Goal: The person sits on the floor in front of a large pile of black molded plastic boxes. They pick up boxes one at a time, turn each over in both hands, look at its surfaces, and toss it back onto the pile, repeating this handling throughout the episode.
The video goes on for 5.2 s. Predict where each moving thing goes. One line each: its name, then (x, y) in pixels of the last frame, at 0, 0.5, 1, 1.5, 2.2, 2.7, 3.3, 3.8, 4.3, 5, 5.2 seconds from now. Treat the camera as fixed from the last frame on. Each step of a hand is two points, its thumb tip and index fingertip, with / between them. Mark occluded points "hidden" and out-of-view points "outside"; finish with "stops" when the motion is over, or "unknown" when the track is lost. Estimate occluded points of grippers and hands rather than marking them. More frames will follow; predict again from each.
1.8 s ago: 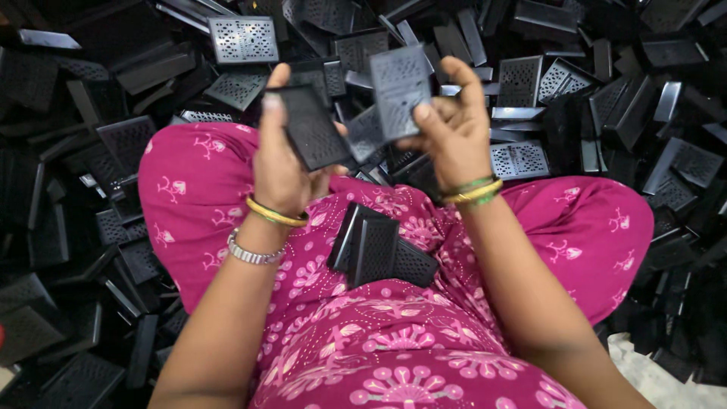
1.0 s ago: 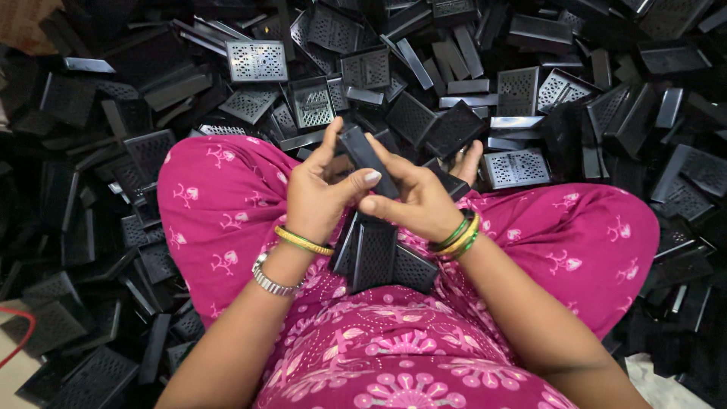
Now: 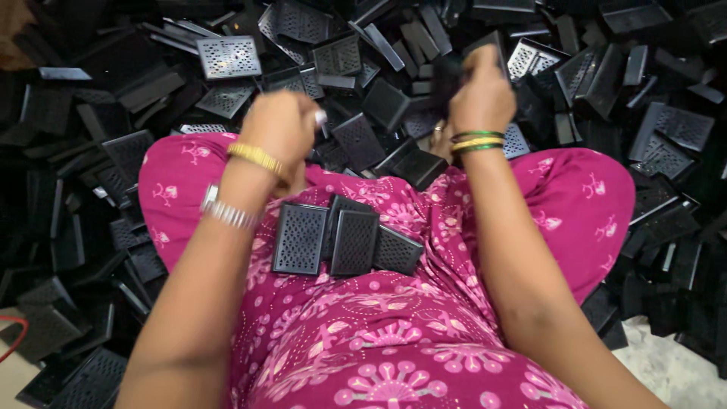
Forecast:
black perforated plastic box: hidden hidden (432, 91) (346, 124) (331, 145) (308, 245) (303, 271) stops
black perforated plastic lid: hidden hidden (333, 158) (314, 105) hidden hidden hidden hidden hidden hidden hidden
black perforated plastic box: hidden hidden hidden hidden hidden hidden hidden (349, 144) (368, 114) (568, 9) (555, 8)
left hand: (320, 115)/(314, 112) (341, 123)/(337, 118) (339, 131)/(330, 107) (338, 125)/(309, 73) (341, 168)/(304, 107) (295, 236)/(301, 219) (303, 193)/(293, 172) (343, 117)/(343, 138) (363, 95)/(363, 117) (371, 46)/(375, 38) (364, 59)/(377, 36)
right hand: (468, 81)/(469, 67) (423, 121)/(428, 109) (456, 90)/(463, 66) (360, 145)/(353, 103) (352, 170)/(336, 141) (316, 223)/(309, 208) (383, 168)/(386, 144) (357, 168)/(355, 115) (362, 143)/(373, 99) (545, 33)/outside (533, 35)/outside

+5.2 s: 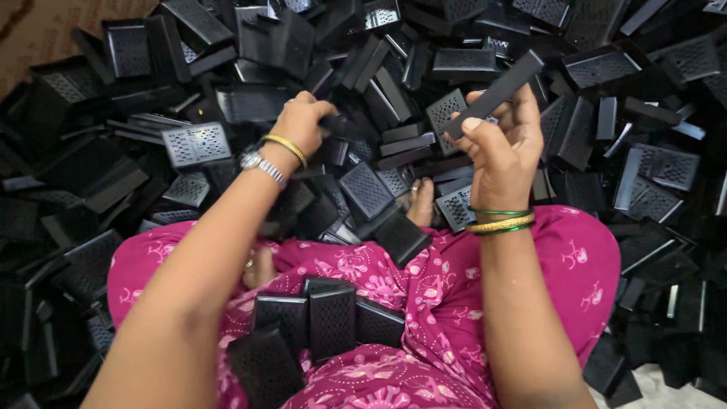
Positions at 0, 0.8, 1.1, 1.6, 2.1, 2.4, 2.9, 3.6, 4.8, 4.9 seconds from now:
black perforated plastic box: (282, 317) (282, 317) (282, 317) (282, 317) (282, 317) (282, 317) (306, 284) hidden hidden hidden
black perforated plastic box: (379, 324) (379, 324) (379, 324) (379, 324) (379, 324) (383, 326) (390, 330) (410, 345) hidden hidden
black perforated plastic box: (265, 366) (265, 366) (265, 366) (265, 366) (265, 366) (265, 366) (312, 336) (375, 302) (404, 334) (409, 343)
black perforated plastic box: (494, 95) (334, 204) (336, 201) (323, 207) (332, 260) (372, 311) (359, 305) (367, 274) (408, 294) (414, 301)
black perforated plastic lid: (338, 120) (313, 216) (316, 208) hidden hidden hidden hidden hidden hidden hidden
left hand: (325, 128)/(335, 107) (294, 206)/(298, 170) (325, 238)/(303, 170) (321, 215)/(296, 158) (317, 254)/(328, 232) (285, 363)/(249, 298) (311, 357)/(269, 270) (358, 314)/(378, 294) (393, 344)/(410, 306) (399, 354)/(416, 312)
right hand: (475, 125)/(502, 75) (348, 232)/(330, 174) (357, 227)/(336, 173) (346, 235)/(331, 185) (349, 260)/(340, 201) (377, 319)/(363, 280) (360, 334)/(345, 260) (403, 321)/(391, 285) unknown

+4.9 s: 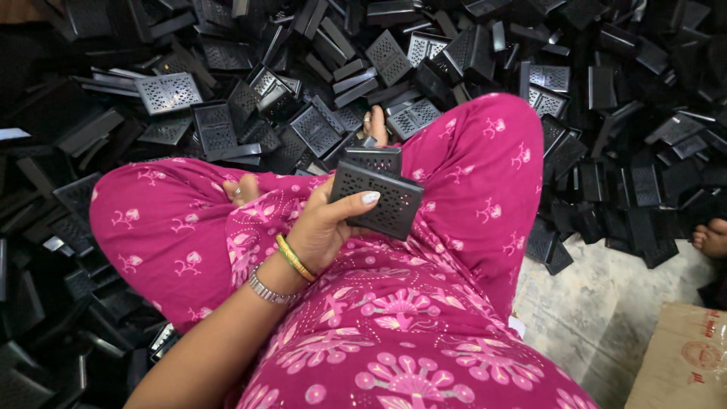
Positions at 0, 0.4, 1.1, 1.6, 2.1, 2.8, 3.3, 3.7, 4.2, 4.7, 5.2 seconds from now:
black perforated plastic box: (376, 200) (328, 199) (285, 175) (289, 141) (313, 144) hidden hidden hidden hidden hidden hidden
black perforated plastic box: (374, 159) (317, 161) (268, 144) (268, 116) hidden hidden hidden hidden hidden hidden hidden
black perforated plastic box: hidden hidden hidden hidden hidden hidden hidden hidden (303, 106) (365, 66) (375, 59)
left hand: (369, 197)/(378, 176) (322, 201)/(328, 180) (278, 181)/(276, 163) (279, 149)/(279, 135) (300, 144)/(302, 133) (458, 199)/(454, 178) (370, 169)/(373, 160) (302, 165)/(305, 155) (293, 122)/(311, 129) (277, 75)/(263, 74) (299, 77)/(299, 83)
right hand: (628, 279)/(694, 264) (437, 254)/(437, 211) (452, 123)/(462, 81) (478, 85)/(481, 45) (539, 67)/(564, 15) unknown

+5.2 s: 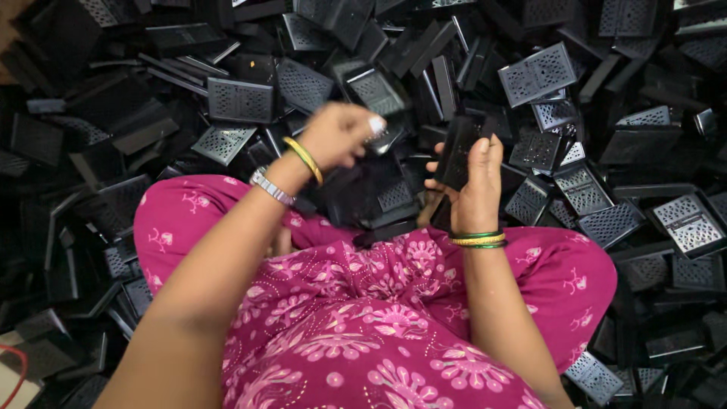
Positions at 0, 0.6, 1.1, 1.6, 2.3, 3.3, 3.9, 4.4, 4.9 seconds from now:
black perforated plastic box: (461, 151) (452, 128) (708, 126) (676, 138) (671, 158) (642, 146) (567, 159) (487, 195) (445, 209)
black perforated plastic lid: hidden hidden hidden hidden hidden hidden (378, 105) (347, 148) (414, 230)
left hand: (368, 126)/(368, 125) (322, 79)/(295, 34) (364, 75)/(359, 78) (533, 114)/(578, 29) (356, 123)/(342, 93) (465, 107)/(491, 101) (374, 134)/(360, 110) (331, 149)/(332, 124) (422, 242)/(427, 192)
right hand: (486, 143)/(471, 131) (474, 128)/(454, 119) (716, 159)/(693, 133) (687, 158)/(663, 143) (682, 160)/(628, 140) (651, 152)/(604, 136) (577, 139)/(556, 135) (479, 189)/(480, 157) (444, 220)/(454, 169)

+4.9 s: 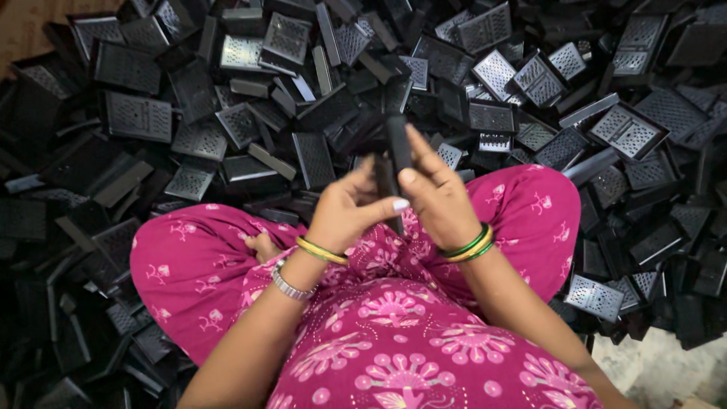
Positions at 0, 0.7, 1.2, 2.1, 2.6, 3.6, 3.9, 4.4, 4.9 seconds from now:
black perforated plastic box: (399, 153) (377, 194) (369, 221) (359, 279) (382, 308) (377, 341) (365, 338) (350, 343) (368, 321)
left hand: (397, 203)/(390, 160) (378, 210)/(360, 155) (341, 220)/(340, 185) (333, 277)/(334, 248) (303, 247)/(297, 233) (312, 290)/(297, 267) (356, 360)/(356, 325) (338, 338)/(332, 301) (344, 233)/(340, 230)
right hand: (408, 175)/(406, 132) (388, 222)/(382, 182) (369, 251)/(362, 206) (382, 281)/(373, 249) (395, 309)/(403, 291) (514, 319)/(517, 297) (528, 275)/(521, 268) (471, 285)/(461, 274) (661, 202)/(707, 183)

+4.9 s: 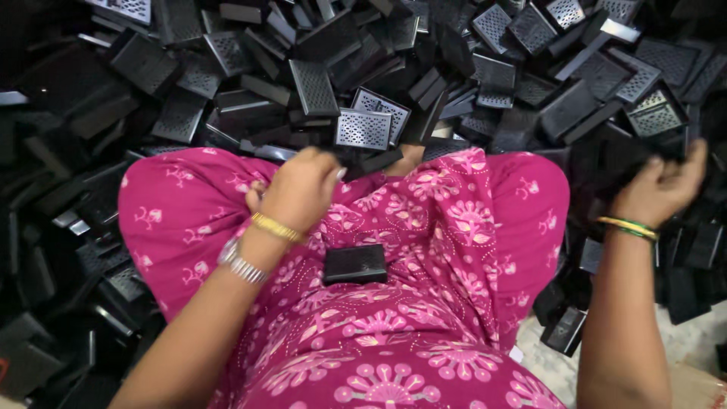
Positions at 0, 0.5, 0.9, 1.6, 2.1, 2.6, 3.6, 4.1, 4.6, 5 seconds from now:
black perforated plastic box: hidden (429, 161) (375, 185) (353, 210) (357, 209) (346, 232) (351, 247) stops
black perforated plastic lid: (363, 128) (379, 108) (347, 172) hidden hidden hidden hidden hidden hidden hidden
black perforated plastic box: (384, 112) (384, 112) (384, 112) (384, 112) (384, 112) (384, 112) (371, 114) (326, 199) (349, 204) (359, 215)
black perforated plastic lid: hidden hidden hidden hidden hidden hidden (286, 164) (311, 197) (338, 207) hidden
left hand: (336, 173)/(333, 171) (383, 129)/(367, 93) (345, 173)/(341, 132) (341, 220)/(332, 180) (343, 221)/(331, 181) (315, 228)/(321, 205) (270, 164)/(262, 119) (290, 171)/(291, 136) (334, 200)/(326, 164) (347, 214)/(335, 172)
right hand: (658, 156)/(705, 131) (456, 140)/(457, 119) (368, 211)/(369, 163) (361, 246)/(357, 209) (365, 249)/(358, 216) (352, 249)/(339, 215) (386, 130)/(397, 89) (320, 232)/(328, 169) (366, 233)/(358, 194) (359, 241)/(360, 195)

